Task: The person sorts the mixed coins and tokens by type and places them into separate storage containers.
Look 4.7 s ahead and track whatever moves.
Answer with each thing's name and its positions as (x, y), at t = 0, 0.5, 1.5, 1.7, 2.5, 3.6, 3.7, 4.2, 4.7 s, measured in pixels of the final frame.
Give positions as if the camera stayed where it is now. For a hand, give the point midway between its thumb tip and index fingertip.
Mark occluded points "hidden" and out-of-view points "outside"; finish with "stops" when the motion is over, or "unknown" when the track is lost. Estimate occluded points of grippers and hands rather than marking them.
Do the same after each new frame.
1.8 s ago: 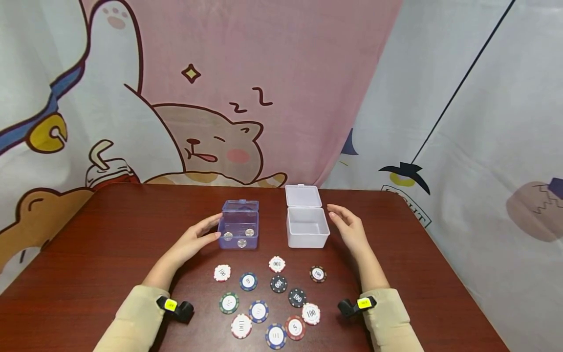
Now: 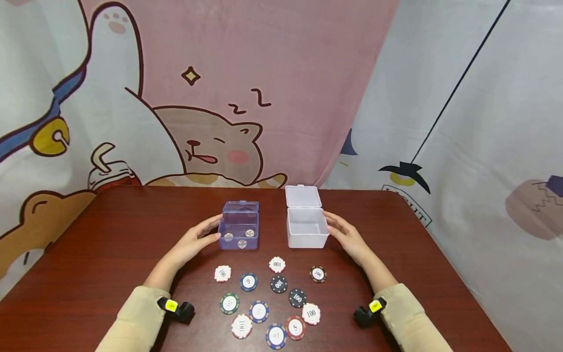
white 100 poker chip: (223, 274) (223, 274) (223, 274) (223, 274) (223, 273) (222, 276) (221, 275) (221, 269) (228, 264)
left hand: (227, 226) (224, 225) (216, 263) (218, 269) (230, 274) (230, 279) (229, 279) (228, 273) (236, 267)

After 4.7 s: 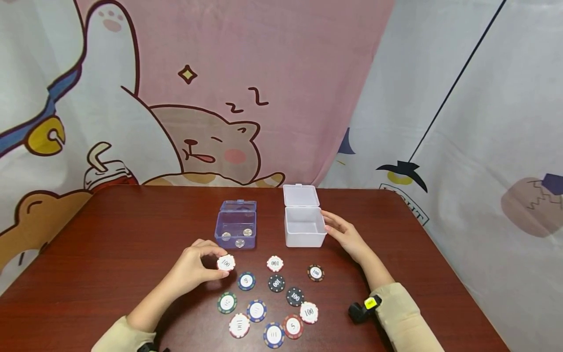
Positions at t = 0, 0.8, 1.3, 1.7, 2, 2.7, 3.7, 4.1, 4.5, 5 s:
white 100 poker chip: (226, 263) (252, 252) (264, 242) (275, 235) (282, 233) (293, 221) (297, 216) (296, 219) (295, 228) (295, 228)
left hand: (233, 267) (259, 256) (271, 246) (282, 239) (289, 236) (300, 223) (306, 217) stops

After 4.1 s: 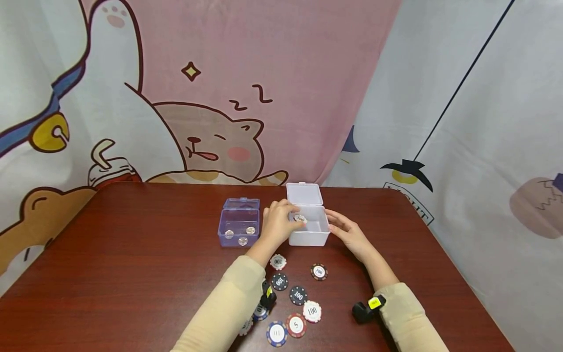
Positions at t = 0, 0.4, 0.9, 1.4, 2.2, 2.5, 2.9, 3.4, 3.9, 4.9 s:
left hand: (309, 217) (309, 215) (305, 217) (302, 232) (294, 254) (290, 258) (288, 262) stops

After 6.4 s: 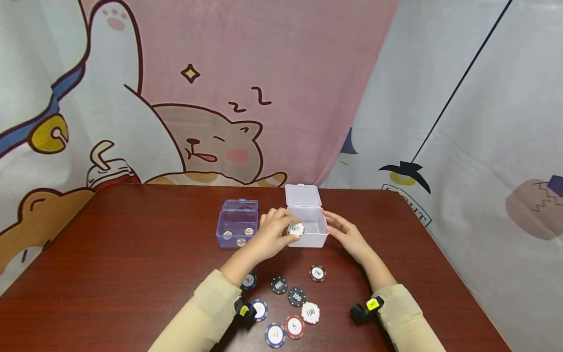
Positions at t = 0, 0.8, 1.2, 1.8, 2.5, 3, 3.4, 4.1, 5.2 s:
left hand: (307, 230) (308, 219) (309, 219) (307, 218) (301, 215) (288, 228) (281, 245) (263, 266) (259, 283)

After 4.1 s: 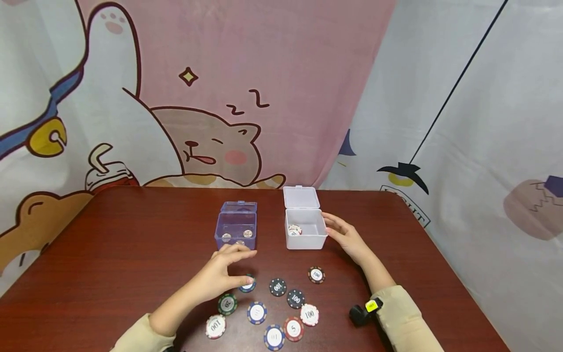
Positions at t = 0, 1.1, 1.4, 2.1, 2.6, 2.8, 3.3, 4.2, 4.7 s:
blue 5 poker chip: (247, 286) (247, 283) (247, 284) (248, 280) (256, 272) (262, 268) (278, 257) (295, 223) (300, 221)
left hand: (261, 268) (258, 285) (258, 287) (258, 284) (267, 274) (272, 270) (288, 259) (306, 225) (310, 222)

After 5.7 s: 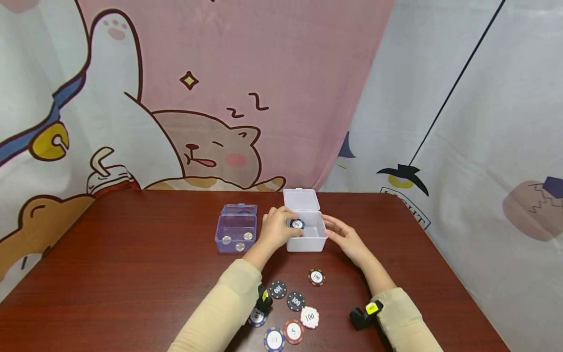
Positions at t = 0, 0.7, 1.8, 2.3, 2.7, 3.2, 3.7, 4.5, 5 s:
left hand: (307, 224) (311, 222) (331, 261) (328, 270) (327, 278) (326, 279) (326, 280) (326, 279) (329, 272)

